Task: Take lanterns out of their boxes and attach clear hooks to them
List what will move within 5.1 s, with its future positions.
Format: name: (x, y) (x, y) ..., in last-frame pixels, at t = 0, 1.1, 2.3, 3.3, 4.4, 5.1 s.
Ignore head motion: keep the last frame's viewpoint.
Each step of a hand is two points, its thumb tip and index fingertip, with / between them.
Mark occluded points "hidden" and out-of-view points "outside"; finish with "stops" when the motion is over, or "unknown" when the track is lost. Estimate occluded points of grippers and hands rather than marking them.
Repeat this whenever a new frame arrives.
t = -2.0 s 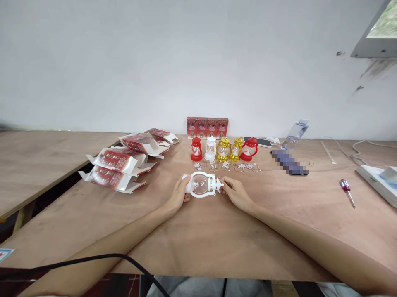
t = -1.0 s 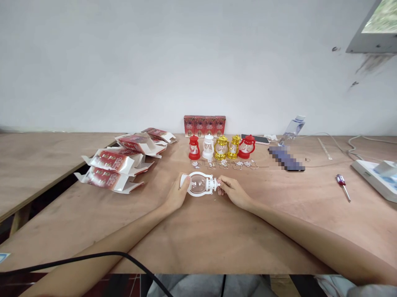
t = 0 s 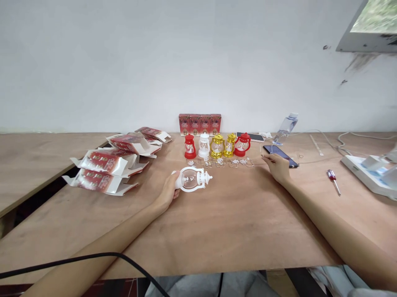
white lantern: (192, 179) (192, 179) (186, 184) (185, 183) (189, 189) (192, 191)
left hand: (179, 171)/(181, 182) (179, 171)/(183, 183) (197, 188)/(197, 179) (191, 185)/(193, 177) (199, 192)/(197, 182) (199, 192)/(197, 184)
right hand: (263, 157)/(261, 157) (253, 167)/(248, 161) (206, 194)/(206, 189) (246, 156)/(247, 153) (204, 192)/(202, 193) (202, 197)/(199, 199)

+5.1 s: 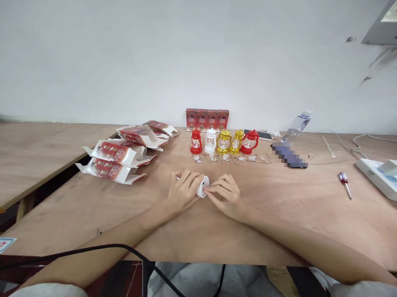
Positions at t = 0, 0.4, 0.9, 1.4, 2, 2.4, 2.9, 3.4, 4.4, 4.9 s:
small white battery cover: (204, 186) (206, 188) (209, 190) (257, 158) (261, 157) stops
right hand: (207, 191)/(204, 192) (209, 189)/(210, 194) (211, 192)/(211, 196) (255, 158)/(256, 161) (246, 160)/(247, 162) (210, 192)/(210, 190) (209, 188)/(210, 192) (210, 187)/(210, 190) (212, 190)/(209, 189) (212, 190)/(211, 193)

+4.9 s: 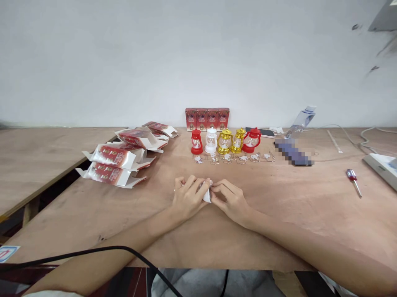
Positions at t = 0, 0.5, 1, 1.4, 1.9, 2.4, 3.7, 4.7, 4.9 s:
right hand: (215, 192)/(213, 195) (214, 191)/(211, 194) (214, 192)/(214, 196) (215, 191)/(212, 193) (213, 191)/(210, 192) (214, 192)/(211, 192) (215, 191)/(215, 196) (215, 191)/(213, 193) (216, 191)/(212, 186)

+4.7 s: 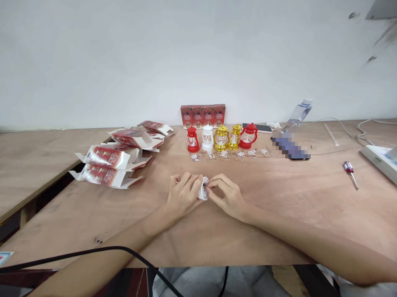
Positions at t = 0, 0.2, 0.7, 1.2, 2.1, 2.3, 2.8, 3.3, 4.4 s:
left hand: (205, 186)/(203, 180) (205, 186)/(203, 180) (207, 187)/(203, 180) (208, 187)/(205, 182) (204, 185)/(206, 171) (206, 188)/(202, 174) (211, 193)/(210, 173) (211, 197)/(213, 178) (208, 191)/(209, 175)
right hand: (210, 189)/(208, 191) (211, 188)/(207, 184) (210, 190)/(210, 193) (212, 189)/(213, 194) (212, 192)/(205, 187) (211, 191)/(206, 183) (205, 197)/(208, 189) (204, 199)/(211, 193) (210, 192)/(207, 187)

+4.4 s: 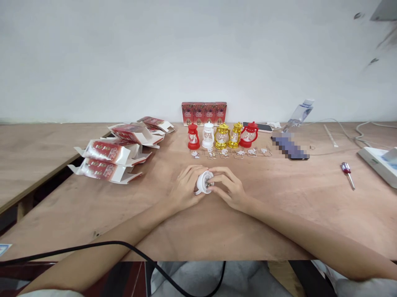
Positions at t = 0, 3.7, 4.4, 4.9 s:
white lantern: (203, 182) hidden (264, 134) (264, 134)
left hand: (208, 188)/(209, 172) (221, 193)/(231, 191) (219, 195)/(228, 193) (218, 195)/(227, 193)

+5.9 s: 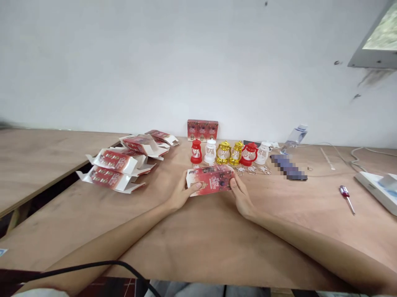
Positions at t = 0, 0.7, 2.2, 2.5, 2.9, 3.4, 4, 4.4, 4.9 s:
red lantern box: (210, 180) (201, 169) (205, 174) (181, 162) (180, 178) (186, 168) (192, 181) stops
black lantern: hidden hidden (225, 179) (231, 167) (241, 177) (236, 183) (242, 176) stops
left hand: (200, 182)/(197, 173) (187, 166)/(191, 167) (193, 174)/(189, 163) (169, 156)/(173, 156) (164, 155)/(180, 161) (199, 183)/(185, 154) (201, 190)/(192, 168) (200, 186)/(192, 165) (196, 183)/(194, 163)
right hand: (231, 178)/(225, 168) (239, 173)/(235, 166) (231, 175)/(230, 177) (249, 157)/(247, 160) (243, 160)/(243, 165) (229, 167)/(224, 161) (194, 190)/(211, 187) (199, 200)/(204, 190) (199, 196)/(202, 181)

